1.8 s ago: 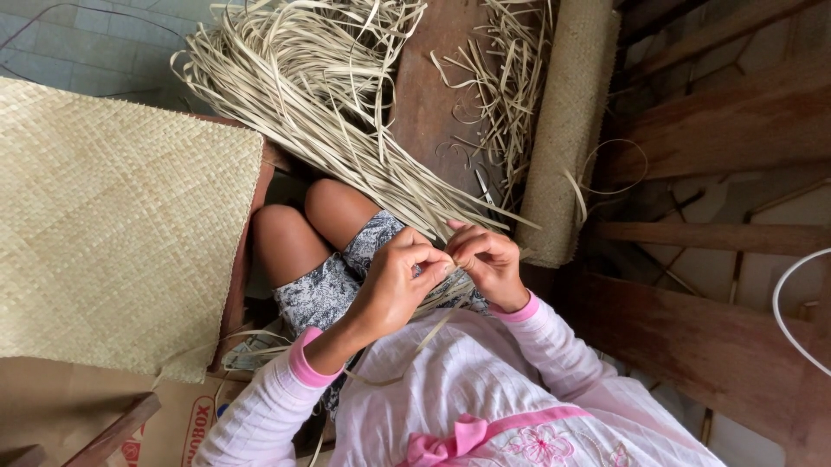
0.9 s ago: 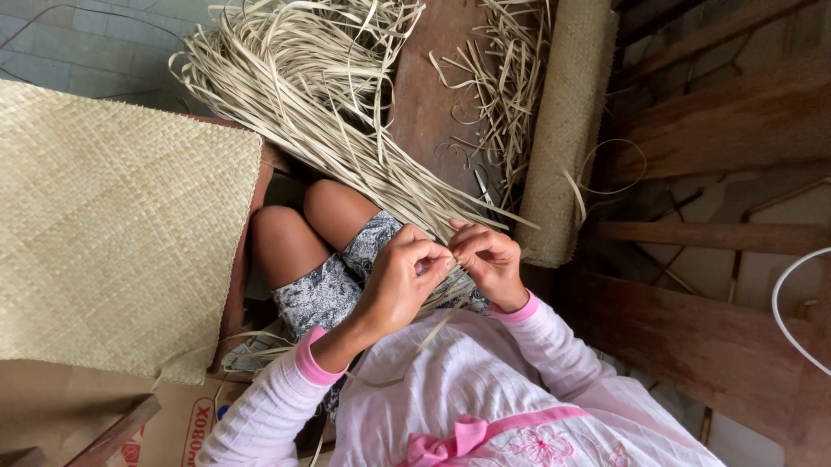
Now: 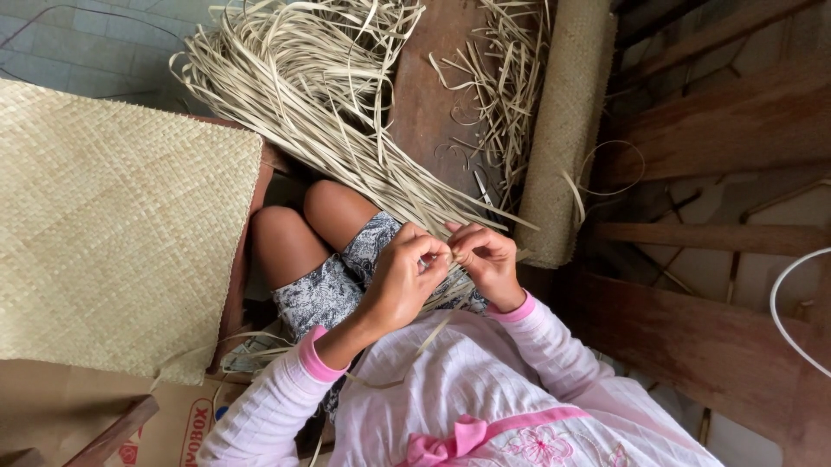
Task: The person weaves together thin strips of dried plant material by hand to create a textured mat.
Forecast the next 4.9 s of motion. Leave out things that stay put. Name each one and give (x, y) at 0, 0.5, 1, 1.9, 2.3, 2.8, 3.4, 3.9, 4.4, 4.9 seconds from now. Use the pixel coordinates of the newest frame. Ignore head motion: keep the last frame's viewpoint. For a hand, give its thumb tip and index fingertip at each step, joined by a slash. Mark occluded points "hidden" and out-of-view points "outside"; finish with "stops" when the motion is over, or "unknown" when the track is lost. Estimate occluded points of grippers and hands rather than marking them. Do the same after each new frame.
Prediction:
long dried leaf strip: (453, 256) (451, 253) (444, 241) (502, 220) (513, 199) (462, 179) (539, 204) (468, 192) (470, 125) (464, 181)
left hand: (445, 259)/(448, 256) (442, 258)/(443, 254) (426, 251)/(427, 249) (513, 171)/(523, 134) (409, 203)/(418, 205) (460, 199)/(453, 183) (390, 189)/(394, 190) (453, 220)/(457, 211) (388, 199)/(387, 209) (418, 241)/(413, 244)
right hand: (448, 252)/(455, 254) (446, 252)/(452, 253) (471, 245)/(479, 247) (532, 211)/(534, 209) (697, 206)/(698, 200) (490, 196)/(465, 184) (655, 160)/(598, 144) (460, 248)/(462, 247) (523, 170)/(524, 181) (463, 216)/(433, 197)

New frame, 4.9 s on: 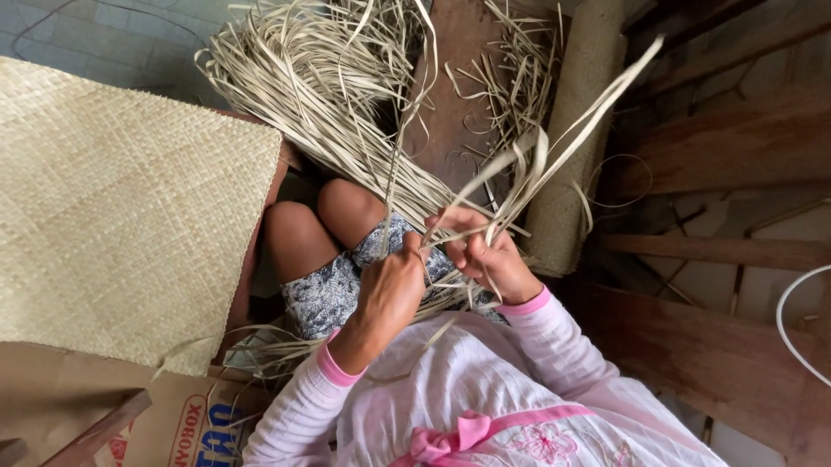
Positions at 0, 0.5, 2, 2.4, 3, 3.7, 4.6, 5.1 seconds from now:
long dried leaf strip: (474, 195) (532, 194) (446, 263) (426, 278) (446, 246) (448, 264) (445, 275) (483, 256)
left hand: (426, 251)/(420, 254) (412, 249)/(416, 244) (281, 404)/(270, 382) (209, 419)/(100, 412) (316, 324)/(319, 304) (456, 334)/(396, 267) (361, 337)/(341, 288) (472, 272)/(457, 259)
right hand: (472, 229)/(443, 209) (554, 199)/(556, 224) (536, 205)/(536, 212) (457, 211)/(445, 199) (544, 172)/(520, 170) (479, 236)/(466, 233) (513, 249)/(518, 255) (517, 246)/(540, 235)

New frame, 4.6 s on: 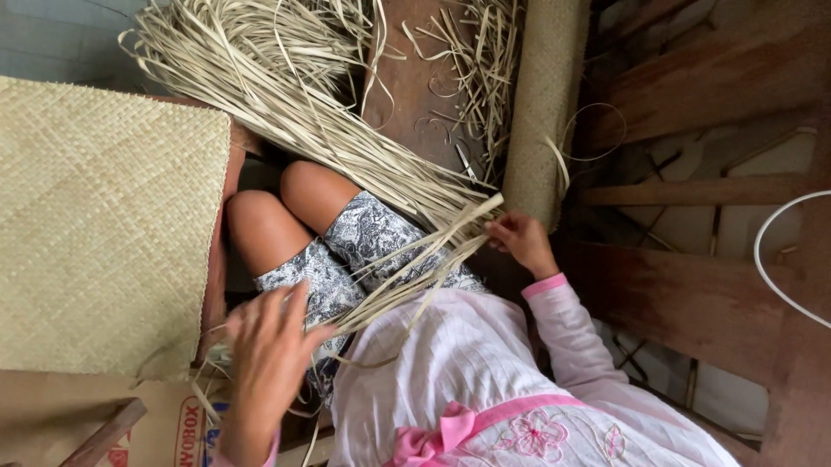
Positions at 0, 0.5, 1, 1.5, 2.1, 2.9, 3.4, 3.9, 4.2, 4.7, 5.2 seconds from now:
long dried leaf strip: (422, 257) (458, 234) (467, 237) (453, 235) (441, 247) (475, 219) (444, 227) (432, 253) hidden hidden hidden
small bunch of dried leaf strips: (383, 301) (383, 301) (383, 301) (383, 301) (383, 301) (383, 301) (383, 301) (389, 271) (387, 281) (352, 330) (362, 318)
left hand: (338, 335)/(310, 287) (449, 251)/(432, 239) (459, 238)/(461, 233) (450, 228)/(455, 228) (456, 344)/(456, 352) (472, 194)/(481, 177) (442, 242)/(441, 229) (406, 235)/(402, 228) (448, 288)/(427, 235) unknown
right hand: (489, 223)/(494, 229) (491, 220)/(513, 206) (469, 224)/(484, 223) (459, 231)/(455, 218) (504, 165)/(501, 180) (505, 177)/(501, 175) (533, 190)/(526, 212) (458, 220)/(451, 226) (478, 197)/(468, 207) (488, 189)/(492, 218) (485, 196)/(478, 220)

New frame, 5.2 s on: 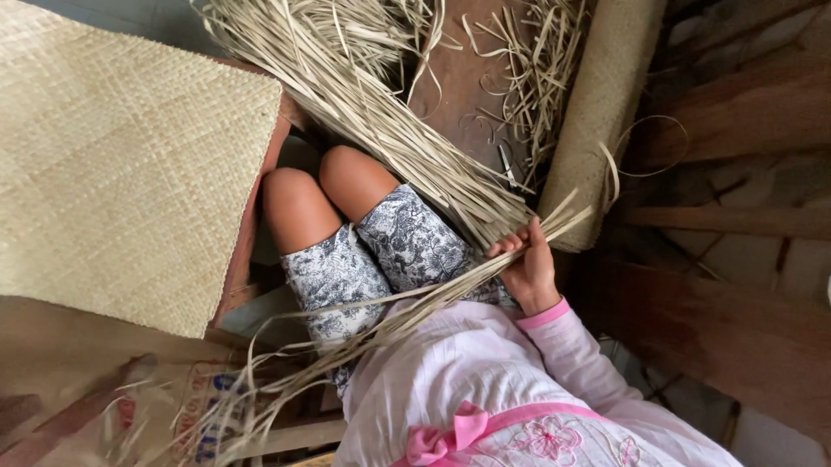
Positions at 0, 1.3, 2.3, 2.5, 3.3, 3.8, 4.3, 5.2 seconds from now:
long dried leaf strip: hidden hidden (445, 216) (445, 234) stops
left hand: (240, 444)/(215, 404) (421, 343)/(404, 281) (419, 221)/(438, 181) (437, 242)/(451, 230) (448, 243)/(452, 237) (449, 243)/(448, 244) stops
right hand: (538, 218)/(527, 240) (447, 205)/(451, 197) (461, 220)/(459, 214) (447, 228)/(449, 230) (454, 234)/(458, 230) stops

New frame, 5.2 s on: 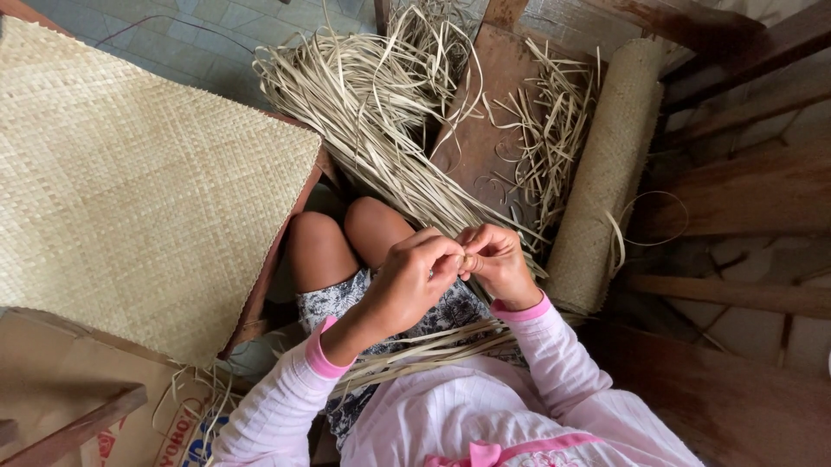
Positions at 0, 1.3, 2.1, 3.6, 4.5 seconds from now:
long dried leaf strip: (461, 257) (465, 260) (470, 261) (453, 222) (534, 223)
left hand: (457, 258)/(458, 261) (464, 266)/(467, 267) (464, 272)/(471, 273) (418, 239)/(424, 236) (610, 101)/(611, 114)
right hand: (460, 260)/(466, 255) (464, 262)/(471, 256) (470, 267)/(472, 259) (548, 208)/(536, 225) (589, 237)/(597, 237)

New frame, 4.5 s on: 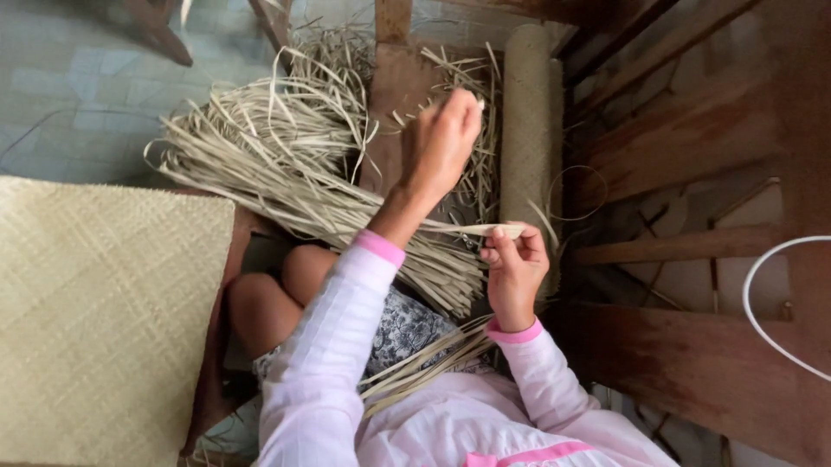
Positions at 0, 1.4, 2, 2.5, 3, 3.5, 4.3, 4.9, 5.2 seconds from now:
long dried leaf strip: (448, 228) (379, 262) (359, 246) (362, 244) (362, 244) (362, 249) (362, 252) (374, 247) (413, 239)
left hand: (464, 105)/(470, 116) (403, 275)/(413, 271) (398, 284)/(404, 283) (395, 290)/(399, 290) (393, 290)/(400, 294) (393, 291)/(395, 300) (395, 270)/(399, 267) (220, 258)/(218, 251) (400, 170)/(400, 169)
right hand: (500, 229)/(509, 227) (426, 259)/(423, 257) (409, 281)/(416, 278) (404, 288)/(410, 283) (399, 292)/(406, 286) (402, 291)/(408, 285) (415, 256)/(411, 256) (478, 205)/(469, 211) (441, 232)/(443, 224)

